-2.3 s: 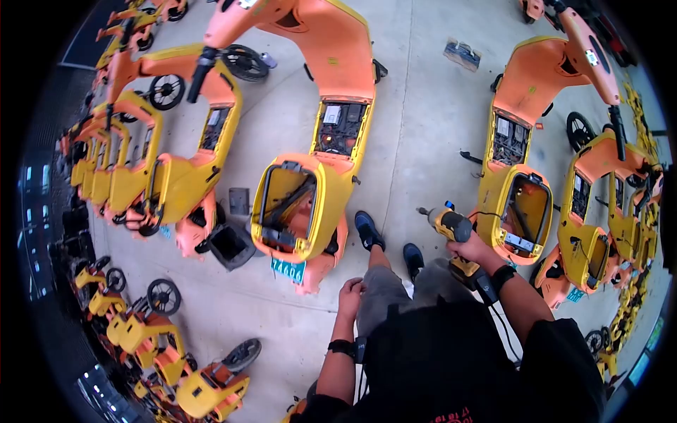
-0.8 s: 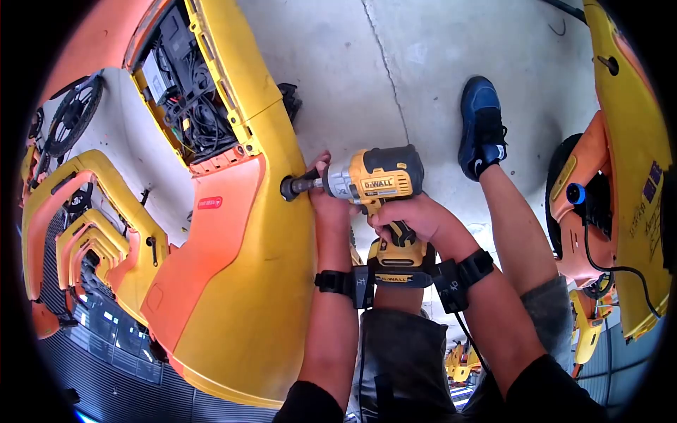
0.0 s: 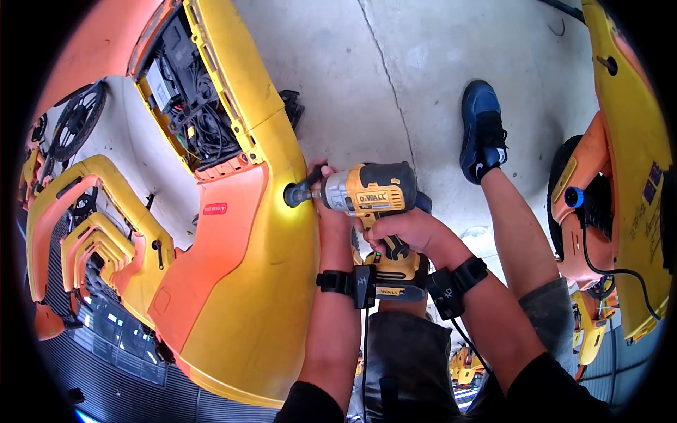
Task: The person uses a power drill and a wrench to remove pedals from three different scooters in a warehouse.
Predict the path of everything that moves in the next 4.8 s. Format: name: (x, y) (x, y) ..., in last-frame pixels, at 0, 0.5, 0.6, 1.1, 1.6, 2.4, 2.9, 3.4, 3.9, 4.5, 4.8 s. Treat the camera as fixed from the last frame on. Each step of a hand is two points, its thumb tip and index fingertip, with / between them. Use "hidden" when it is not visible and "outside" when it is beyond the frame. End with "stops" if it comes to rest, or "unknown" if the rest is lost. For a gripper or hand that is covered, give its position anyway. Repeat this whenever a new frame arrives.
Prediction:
yellow DeWalt impact driver: (379, 201) (380, 199) (380, 198) (417, 209) (441, 325) (567, 359) outside outside (538, 332) (504, 347) (438, 408)
metal socket bit: (309, 195) (308, 193) (308, 193) (348, 198) (393, 272) hidden hidden hidden (486, 175) (466, 313) (387, 409)
left hand: (327, 166)/(329, 163) (334, 172)/(325, 157) (337, 172)/(326, 157) (321, 185)/(340, 169) (369, 234)/(379, 230) (392, 381)/(391, 375) (414, 382)/(418, 376) (410, 399)/(414, 390) (495, 192)/(485, 182) (457, 305)/(465, 304) (373, 402)/(377, 405)
right hand: (375, 231)/(364, 223) (376, 229)/(361, 219) (376, 230)/(360, 220) (414, 243)/(395, 226) (442, 357)/(444, 332) (556, 367)/(561, 361) outside outside (517, 325)/(527, 312) (491, 355)/(494, 338) (431, 412)/(430, 399)

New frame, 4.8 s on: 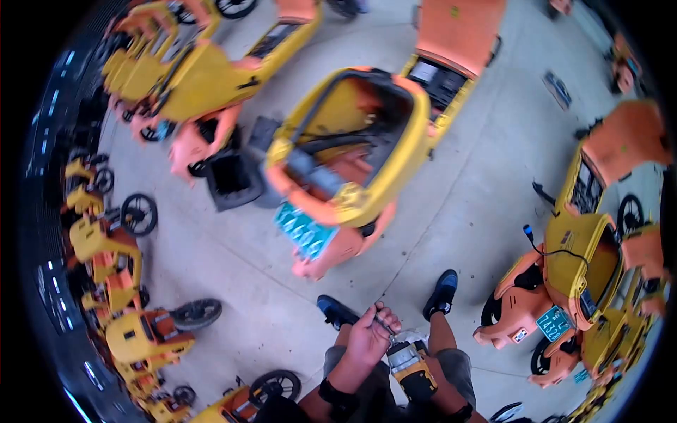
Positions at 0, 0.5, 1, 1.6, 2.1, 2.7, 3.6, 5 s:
yellow DeWalt impact driver: (411, 372) outside (149, 414) (91, 354) (74, 234) (85, 202) (104, 159) (271, 99)
metal socket bit: (382, 324) hidden hidden (65, 326) hidden hidden (98, 146) (262, 86)
left hand: (372, 305)/(379, 309) (142, 384)/(138, 385) (85, 383)/(81, 382) (46, 297)/(44, 296) (66, 191)/(62, 193) (76, 168)/(74, 168) (100, 137)/(101, 133) (260, 86)/(267, 87)
right hand: (403, 374)/(401, 361) outside (147, 414)/(146, 406) (91, 351)/(82, 326) (79, 228)/(80, 213) (82, 210)/(91, 188) (100, 167)/(105, 155) (263, 100)/(262, 100)

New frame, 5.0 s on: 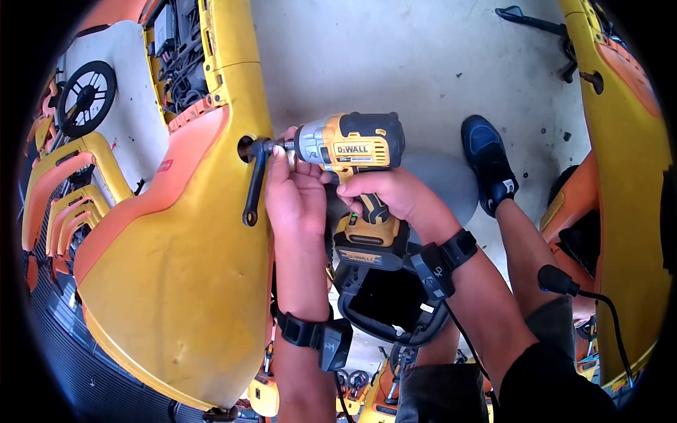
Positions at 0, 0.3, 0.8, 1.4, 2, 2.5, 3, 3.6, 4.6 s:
yellow DeWalt impact driver: (358, 157) (355, 148) (354, 149) (350, 149) (389, 188) outside outside hidden outside
metal socket bit: (286, 145) (278, 143) (279, 142) (273, 142) (310, 180) (323, 413) outside outside hidden
left hand: (277, 147)/(292, 132) (232, 177)/(263, 160) (243, 182)/(261, 179) (236, 182)/(256, 178) (258, 194)/(280, 173) (311, 394)/(323, 388) outside outside (326, 416)/(326, 409)
right hand: (346, 183)/(333, 178) (349, 178)/(331, 169) (346, 183)/(333, 178) (345, 186)/(328, 172) (383, 229)/(361, 215) outside outside unknown

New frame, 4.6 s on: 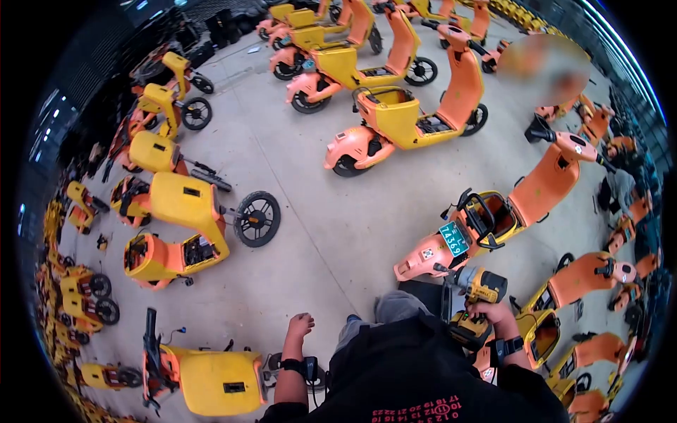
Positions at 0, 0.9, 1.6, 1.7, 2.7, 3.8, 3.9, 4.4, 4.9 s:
yellow DeWalt impact driver: (480, 290) (415, 144) (442, 101) (452, 102) (461, 166) (457, 196) (458, 197) stops
metal socket bit: hidden (388, 127) (435, 94) (441, 104) (474, 173) (467, 202) (468, 203) (473, 207) (472, 209)
left hand: (306, 312)/(304, 310) (391, 111)/(403, 121) (436, 93)/(442, 100) (444, 95)/(450, 104) (461, 167)/(463, 171) (454, 193)/(455, 196) (455, 194)/(456, 197) (458, 198)/(460, 203) (457, 199)/(459, 204)
right hand: (471, 309)/(464, 292) (417, 152)/(413, 148) (434, 99)/(438, 100) (441, 98)/(448, 100) (468, 208)/(467, 218) (464, 212)/(465, 219) stops

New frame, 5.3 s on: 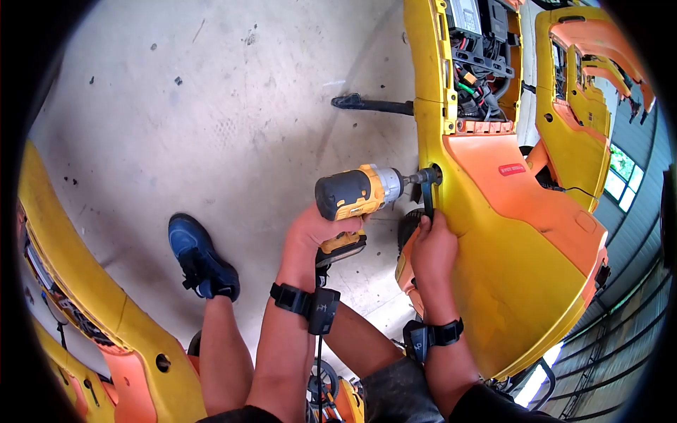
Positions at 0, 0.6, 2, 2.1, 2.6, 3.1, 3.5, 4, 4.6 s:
yellow DeWalt impact driver: (353, 197) (356, 187) (356, 195) (356, 196) (336, 197) (351, 193) (355, 197) (346, 192) (352, 190)
metal socket bit: (417, 178) (418, 175) (417, 175) (416, 176) (397, 176) (414, 174) (419, 178) (410, 172) (416, 174)
left hand: (361, 224)/(369, 200) (358, 218)/(364, 194) (359, 223)/(359, 194) (360, 224)/(360, 198) (340, 226)/(347, 199) (356, 221)/(359, 194) (359, 223)/(356, 188) (353, 222)/(353, 193) (353, 219)/(354, 184)

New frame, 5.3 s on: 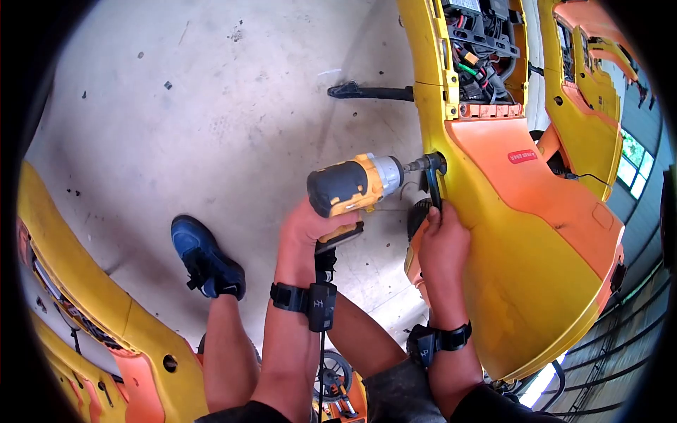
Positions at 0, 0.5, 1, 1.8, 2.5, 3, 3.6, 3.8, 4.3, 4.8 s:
yellow DeWalt impact driver: (350, 188) (345, 188) (334, 196) (280, 241) (245, 333) (246, 336) (227, 340) (233, 338) (235, 333) (283, 332)
metal socket bit: (418, 165) (415, 164) (399, 176) (335, 186) (257, 270) (265, 258) (243, 259) (251, 258) (254, 254) (231, 268)
black pedal crank arm: (434, 185) (433, 186) (435, 184) (441, 188) (453, 191) stops
left hand: (356, 217)/(357, 185) (356, 216)/(364, 185) (337, 224)/(342, 197) (293, 268)/(295, 239) (281, 346)/(270, 327) (284, 355)/(268, 328) (271, 356)/(252, 326) (274, 355)/(254, 323) (275, 349)/(258, 320) (305, 347)/(244, 312)
right hand: (435, 209)/(438, 207) (436, 208)/(437, 208) (434, 208)/(437, 205) (430, 230)/(456, 209) (418, 164)/(408, 173) (428, 161)/(421, 162) (431, 166)/(417, 164) (434, 162)/(422, 159) (381, 174)/(377, 169) (300, 396)/(278, 326)

